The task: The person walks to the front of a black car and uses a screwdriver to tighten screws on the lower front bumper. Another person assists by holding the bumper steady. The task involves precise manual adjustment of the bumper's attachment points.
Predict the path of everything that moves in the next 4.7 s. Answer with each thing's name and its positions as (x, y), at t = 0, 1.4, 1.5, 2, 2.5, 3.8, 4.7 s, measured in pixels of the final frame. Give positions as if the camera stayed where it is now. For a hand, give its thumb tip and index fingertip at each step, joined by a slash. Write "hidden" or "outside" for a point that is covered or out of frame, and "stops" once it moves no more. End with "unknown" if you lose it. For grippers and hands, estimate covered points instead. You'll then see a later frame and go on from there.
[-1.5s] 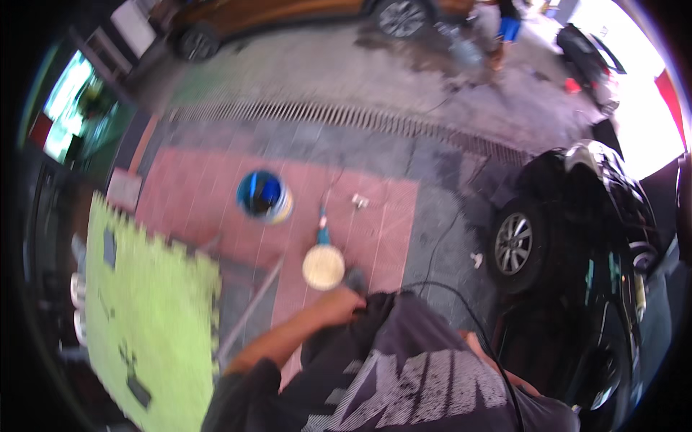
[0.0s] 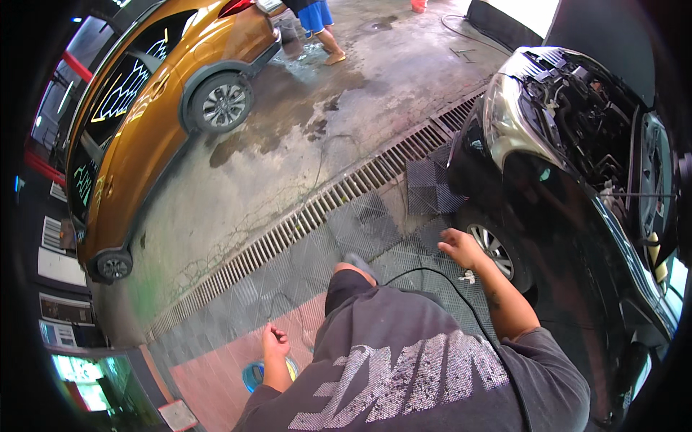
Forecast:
metal T-handle screwdriver: hidden (467, 59) (467, 59) (467, 59) (467, 59) (467, 59) (465, 40)
left hand: (267, 322)/(271, 329) (329, 27)/(333, 26) (348, 9)/(349, 10) outside outside (467, 13)/(466, 13) (481, 18)/(478, 18)
right hand: (442, 246)/(445, 236) (429, 27)/(433, 31) (432, 31)/(436, 36) (433, 60)/(430, 62) (481, 32)/(480, 35) (459, 37)/(458, 39) (465, 36)/(465, 37)

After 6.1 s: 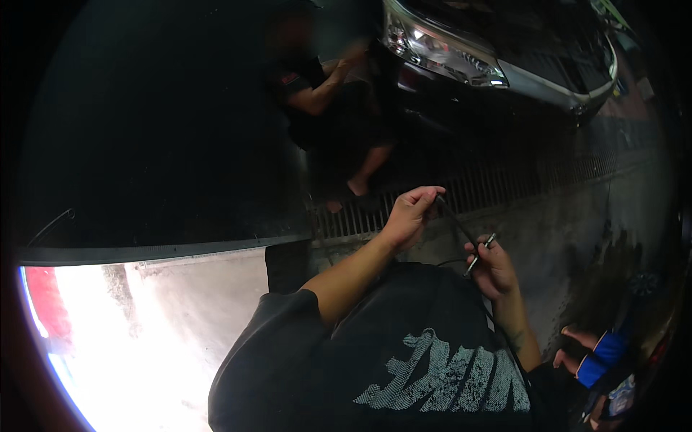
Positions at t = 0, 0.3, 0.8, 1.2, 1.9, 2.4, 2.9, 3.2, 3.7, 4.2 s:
metal T-handle screwdriver: (465, 232) (450, 208) (441, 209) (443, 204) (440, 193) (442, 192) (500, 205) (501, 179) (473, 170) (470, 149)
left hand: (431, 190)/(442, 192) (423, 172)/(436, 173) (413, 174)/(425, 172) (417, 172)/(430, 173) (414, 158)/(429, 160) (418, 165)/(432, 169) (483, 168)/(491, 174) (493, 145)/(497, 151) (462, 144)/(458, 151) (464, 130)/(462, 133)
right hand: (481, 245)/(480, 238) (480, 233)/(472, 219) (459, 233)/(455, 220) (460, 238)/(460, 219) (452, 221)/(453, 202) (461, 213)/(459, 196) (508, 221)/(505, 208) (509, 194)/(500, 187) (478, 178)/(474, 167) (473, 162)/(470, 154)

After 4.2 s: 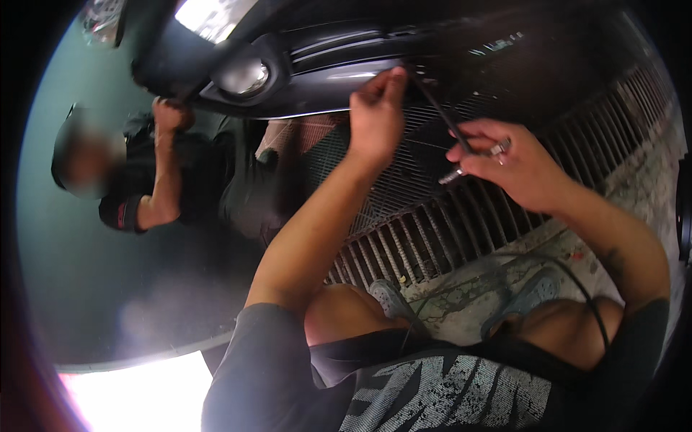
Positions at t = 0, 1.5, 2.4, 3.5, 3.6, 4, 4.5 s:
metal T-handle screwdriver: (446, 117) (392, 60) (391, 36) (411, 59) (413, 62) (436, 50) (440, 50)
left hand: (399, 69)/(409, 78) (387, 59)/(373, 32) (385, 54)/(366, 29) (391, 38)/(416, 38) (392, 41)/(413, 41) (419, 33)/(431, 36) (420, 45)/(436, 40)
right hand: (467, 163)/(454, 134) (405, 88)/(401, 80) (395, 62)/(397, 72) (420, 50)/(424, 56) (419, 62)/(431, 62) (438, 80)/(445, 48) (445, 54)/(453, 76)

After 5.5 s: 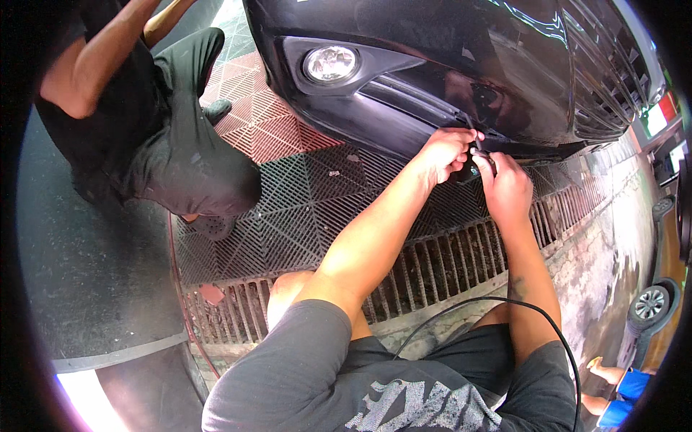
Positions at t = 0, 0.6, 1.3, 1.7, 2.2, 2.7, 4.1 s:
right hand: (481, 158)/(494, 164) (489, 149)/(482, 166) (483, 155)/(497, 164) (487, 149)/(473, 164) (480, 155)/(493, 168) (496, 150)/(481, 161) (497, 142)/(478, 159)

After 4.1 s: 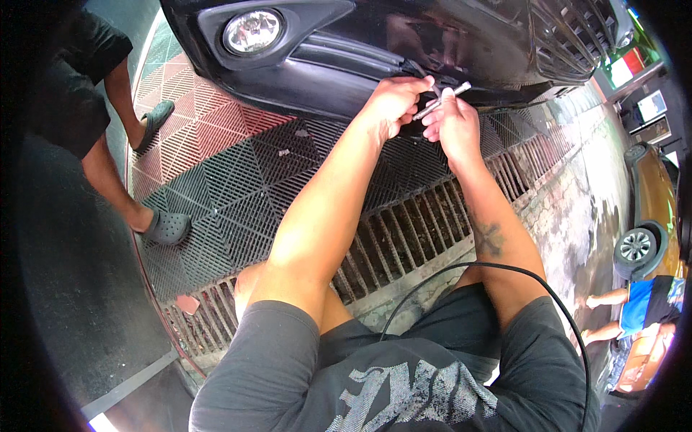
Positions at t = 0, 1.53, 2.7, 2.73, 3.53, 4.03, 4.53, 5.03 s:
right hand: (450, 90)/(432, 110) (448, 93)/(430, 119) (453, 95)/(437, 109) (452, 95)/(437, 107) (449, 96)/(439, 109) (440, 94)/(437, 113) (441, 94)/(426, 117) (470, 79)/(488, 105)

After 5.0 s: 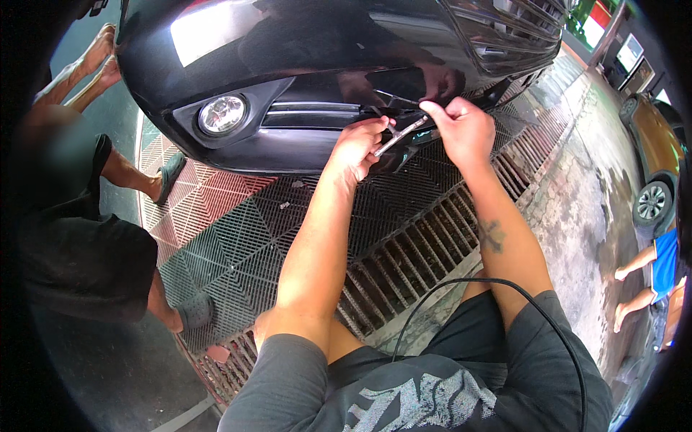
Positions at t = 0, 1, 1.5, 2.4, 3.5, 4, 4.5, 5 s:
right hand: (426, 104)/(451, 122) (396, 133)/(399, 132) (399, 136)/(407, 144) (412, 120)/(395, 132) (410, 118)/(390, 139) (388, 132)/(414, 137) (401, 117)/(395, 145) (407, 122)/(388, 144)

